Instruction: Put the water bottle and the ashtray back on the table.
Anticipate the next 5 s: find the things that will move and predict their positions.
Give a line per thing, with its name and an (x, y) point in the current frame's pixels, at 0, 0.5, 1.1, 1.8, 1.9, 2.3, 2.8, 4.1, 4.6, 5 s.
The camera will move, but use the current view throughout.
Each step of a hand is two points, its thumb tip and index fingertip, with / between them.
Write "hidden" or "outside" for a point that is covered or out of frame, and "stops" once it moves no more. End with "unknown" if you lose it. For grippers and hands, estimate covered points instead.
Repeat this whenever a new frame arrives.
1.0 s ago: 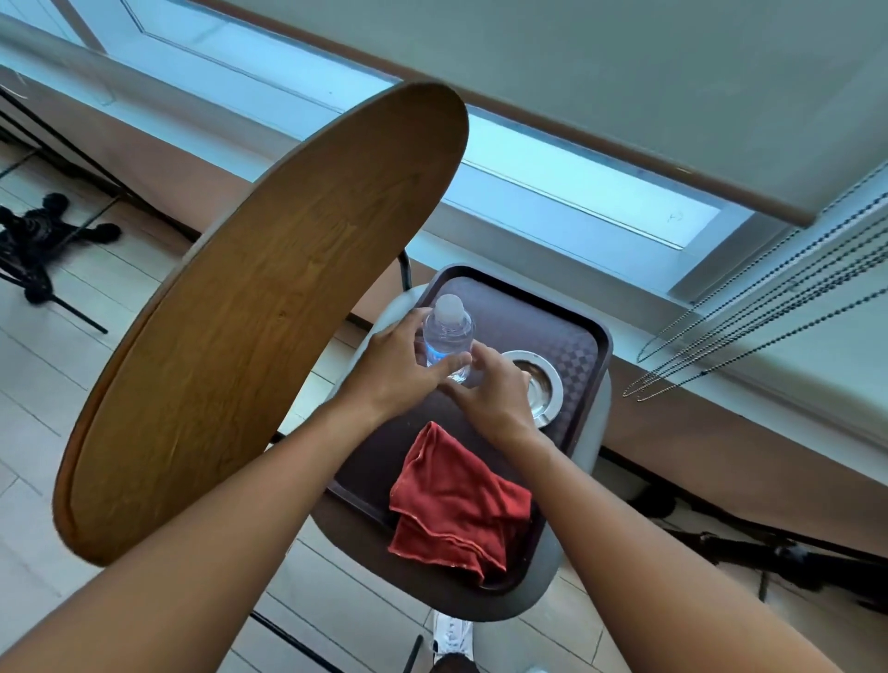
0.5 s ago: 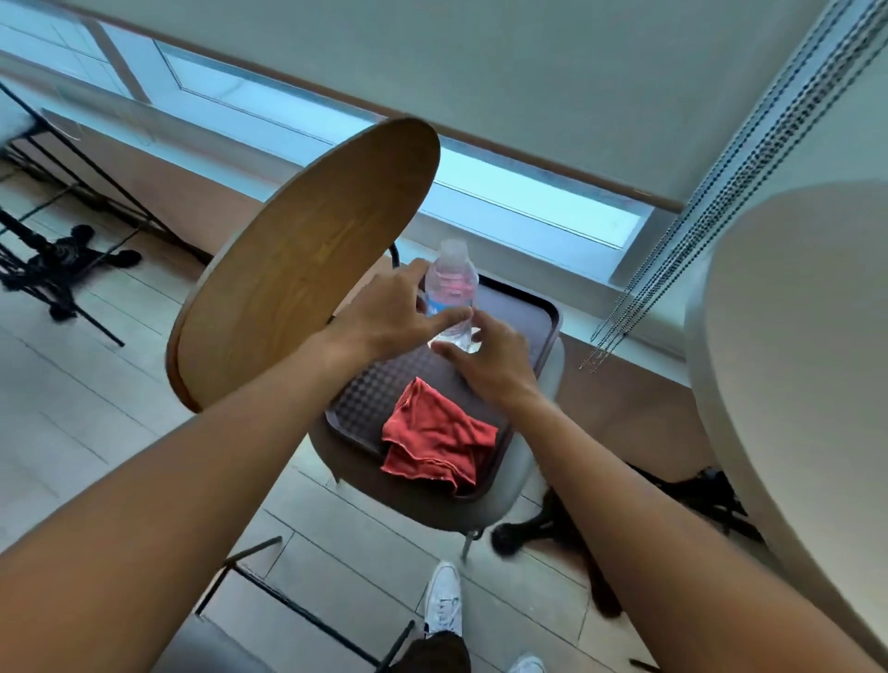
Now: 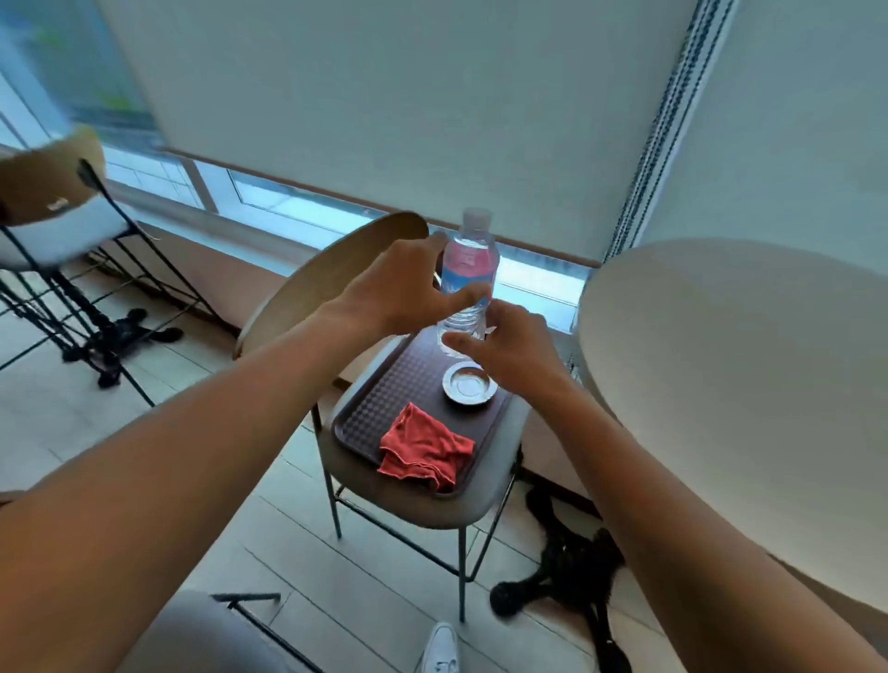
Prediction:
clear water bottle with pink and blue label: (469, 275) (621, 243) (772, 212) (805, 203) stops
left hand: (485, 288)/(462, 259) (654, 252)/(614, 208) (806, 212)/(774, 174) (845, 197)/(807, 173) (845, 199)/(809, 173) (836, 200)/(798, 177) (789, 240)/(756, 228) (439, 307)/(433, 297) (441, 365)/(432, 356) (451, 380)/(445, 370)
right hand: (447, 333)/(462, 314) (587, 310)/(614, 304) (721, 259)/(748, 252) (772, 241)/(785, 232) (772, 243)/(786, 232) (777, 247)/(799, 234) (791, 280)/(805, 261) (443, 318)/(464, 287) (461, 373)/(476, 353) (479, 387)/(485, 371)

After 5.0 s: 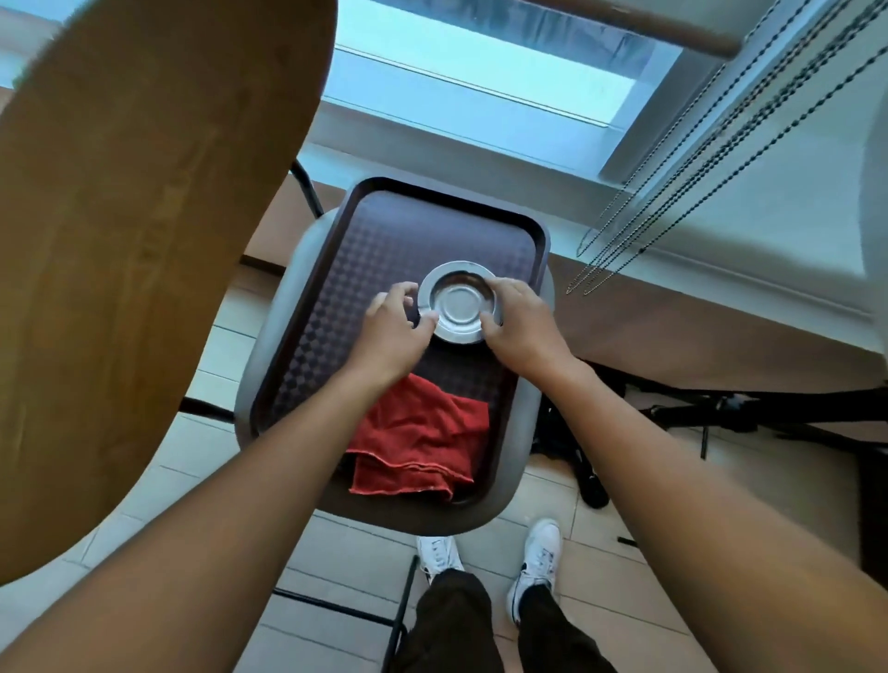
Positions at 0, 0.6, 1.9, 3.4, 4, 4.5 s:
round metal ashtray: (459, 301) (461, 306) (737, 137) outside outside outside
left hand: (436, 313)/(420, 292) (429, 313)/(426, 291) (726, 86)/(646, 12) outside outside outside
right hand: (485, 318)/(487, 283) (505, 319)/(492, 287) outside outside outside outside

